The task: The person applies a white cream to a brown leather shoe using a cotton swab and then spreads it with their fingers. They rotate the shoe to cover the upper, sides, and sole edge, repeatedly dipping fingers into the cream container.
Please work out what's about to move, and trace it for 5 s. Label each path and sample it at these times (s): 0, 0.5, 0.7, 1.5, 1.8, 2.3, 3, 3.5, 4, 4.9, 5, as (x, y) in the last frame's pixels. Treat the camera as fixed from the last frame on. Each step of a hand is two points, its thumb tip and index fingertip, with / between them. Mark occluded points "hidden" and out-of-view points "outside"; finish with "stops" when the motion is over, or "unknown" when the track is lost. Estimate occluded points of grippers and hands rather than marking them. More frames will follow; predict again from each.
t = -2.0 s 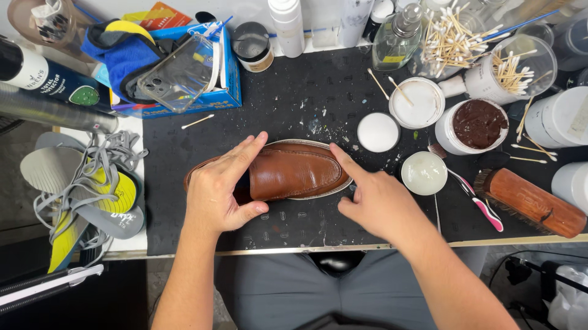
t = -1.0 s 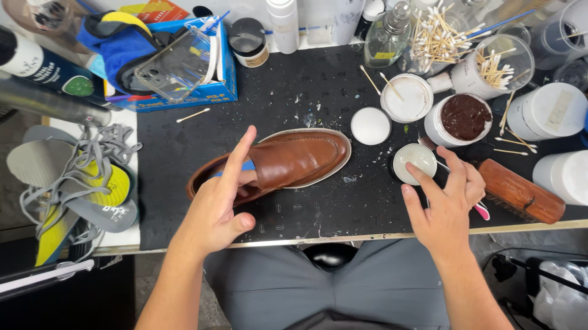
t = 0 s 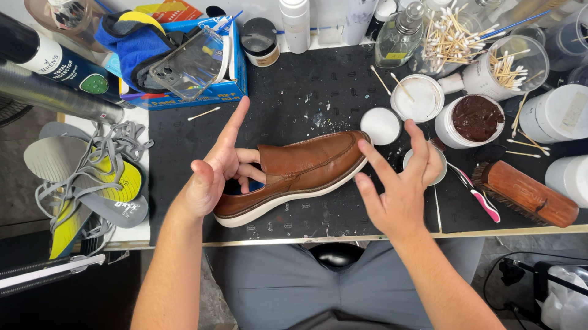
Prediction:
brown leather loafer with white sole: (292, 177) (292, 172) (292, 173) (296, 171) (294, 169) (289, 168) (292, 169) (290, 173) (293, 185) (305, 187) (309, 188)
left hand: (179, 173)/(241, 104) (185, 169)/(246, 103) (187, 177)/(249, 105) (182, 176)/(247, 106) (183, 176)/(247, 106) (182, 175)/(245, 105) (184, 176)/(247, 105) (182, 177)/(249, 107) (162, 170)/(238, 117) (214, 228)/(239, 155) (223, 230)/(242, 156)
right hand: (350, 179)/(355, 150) (343, 192)/(346, 166) (350, 181)/(357, 154) (427, 189)/(426, 163) (367, 184)/(362, 154) (347, 171)/(351, 139) (329, 188)/(336, 153) (314, 203)/(323, 168) (334, 203)/(339, 170) (397, 207)/(393, 179) (352, 219)/(340, 193)

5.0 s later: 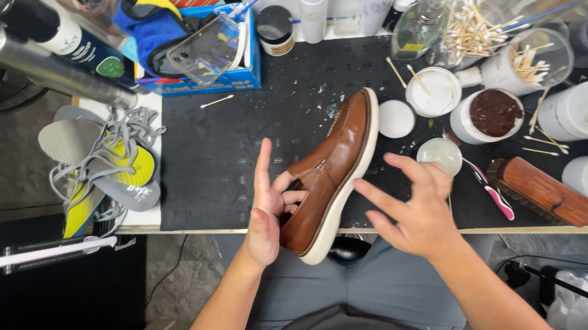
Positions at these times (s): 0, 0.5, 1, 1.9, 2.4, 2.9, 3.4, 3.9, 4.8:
brown leather loafer with white sole: (331, 176) (330, 177) (343, 175) (343, 170) (339, 166) (334, 167) (335, 163) (340, 144) (324, 147)
left hand: (248, 213)/(262, 142) (268, 231)/(260, 147) (304, 257)/(279, 151) (337, 271)/(302, 169) (280, 249)/(276, 154) (239, 212)/(283, 132) (244, 209)/(286, 129) (271, 211)/(296, 129) (246, 238)/(251, 144)
right hand: (370, 210)/(359, 184) (352, 182)/(344, 152) (365, 165)/(377, 126) (350, 162)/(353, 115) (440, 183)/(437, 158) (430, 194)/(424, 168) (333, 200)/(353, 150) (344, 171)/(358, 120) (328, 188)/(324, 146)

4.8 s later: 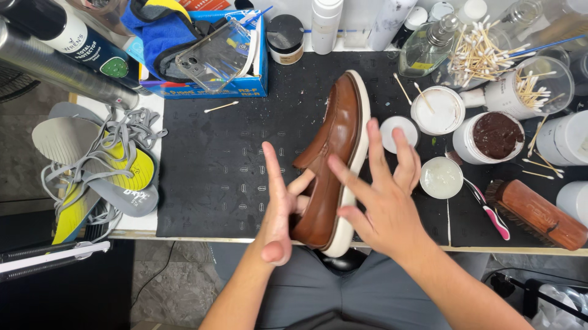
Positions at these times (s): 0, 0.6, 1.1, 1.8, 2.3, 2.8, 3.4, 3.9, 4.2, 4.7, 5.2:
brown leather loafer with white sole: (333, 162) (330, 178) (343, 179) (330, 184) (331, 178) (331, 178) (335, 180) (341, 177) (342, 178) (337, 172) (337, 173)
left hand: (254, 256)/(256, 153) (249, 259)/(265, 145) (266, 266)/(284, 146) (215, 202)/(278, 136) (230, 167)/(282, 121) (243, 184)/(288, 115) (241, 187)/(294, 119) (229, 161)/(296, 126) (228, 169)/(297, 126) (230, 163)/(293, 122) (230, 168)/(293, 122)
right hand: (335, 204)/(331, 159) (365, 180)/(361, 144) (374, 166)/(376, 131) (470, 200)/(451, 180) (426, 213)/(419, 183) (350, 201)/(341, 174) (388, 177)/(388, 148) (450, 209)/(446, 185) (434, 211)/(430, 183) (338, 207)/(332, 179) (338, 199)/(333, 174)

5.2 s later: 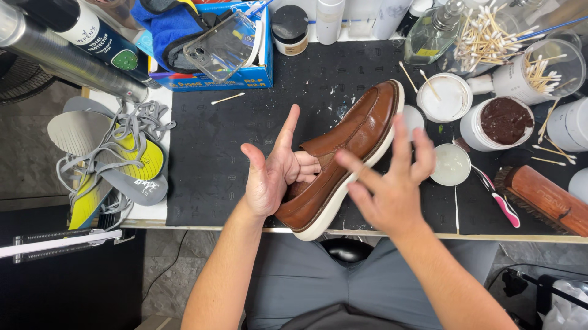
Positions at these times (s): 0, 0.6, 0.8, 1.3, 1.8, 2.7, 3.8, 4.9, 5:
brown leather loafer with white sole: (339, 158) (339, 158) (340, 158) (317, 161) (313, 181) (315, 177) (318, 176) stops
left hand: (233, 153)/(295, 110) (239, 163)/(284, 105) (235, 160)/(284, 109) (279, 241)/(244, 174) (342, 272)/(294, 198) (317, 231)/(314, 136) (341, 227)/(293, 165) (312, 227)/(305, 156) (311, 228)/(304, 157)
right hand: (341, 185)/(335, 160) (324, 215)/(323, 183) (379, 191)/(379, 156) (441, 220)/(461, 177) (409, 186)/(424, 133) (455, 190)/(445, 167) (378, 197)/(376, 163) (345, 205)/(339, 181) (397, 194)/(394, 169)

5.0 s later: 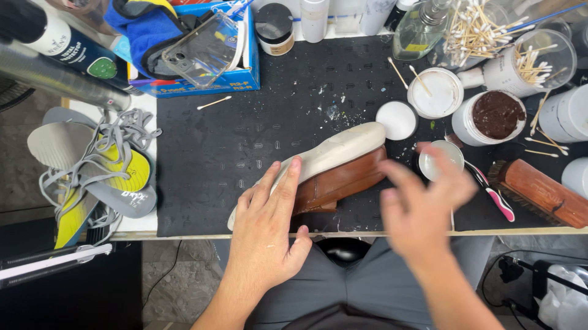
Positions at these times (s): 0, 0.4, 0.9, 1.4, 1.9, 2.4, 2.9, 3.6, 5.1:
left hand: (303, 234)/(292, 162) (323, 228)/(296, 156) (324, 226)/(299, 150) (326, 224)/(295, 151) (329, 224)/(299, 151) (325, 226)/(302, 149) (346, 226)/(298, 144) (341, 209)/(295, 141) (339, 204)/(296, 139)
right hand: (389, 194)/(385, 169) (440, 186)/(439, 167) (387, 211)/(382, 180) (360, 209)/(360, 178) (358, 192)/(373, 154) (352, 187)/(350, 162) (433, 185)/(433, 165) (373, 186)/(381, 153) (357, 209)/(361, 177)

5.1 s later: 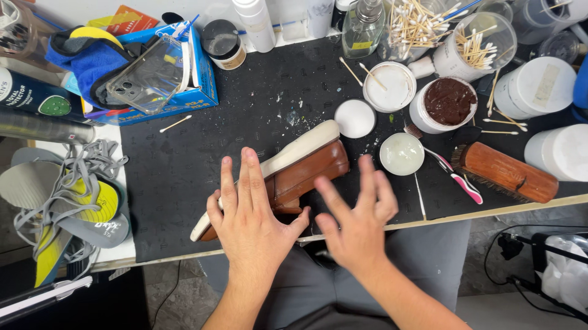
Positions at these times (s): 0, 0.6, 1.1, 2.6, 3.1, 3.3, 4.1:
brown leather loafer with white sole: (277, 182) (275, 182) (273, 184) (270, 174) (260, 173) (260, 173) (268, 174)
left hand: (304, 210)/(247, 152) (308, 210)/(252, 151) (310, 206)/(249, 154) (273, 161)/(248, 84) (318, 229)/(293, 187) (327, 223)/(300, 173) (339, 259)/(295, 177)
right hand: (320, 213)/(322, 181) (341, 193)/(349, 159) (293, 200)/(284, 178) (403, 185)/(398, 160) (404, 179)/(394, 156) (373, 191)/(354, 164) (352, 203)/(326, 179)

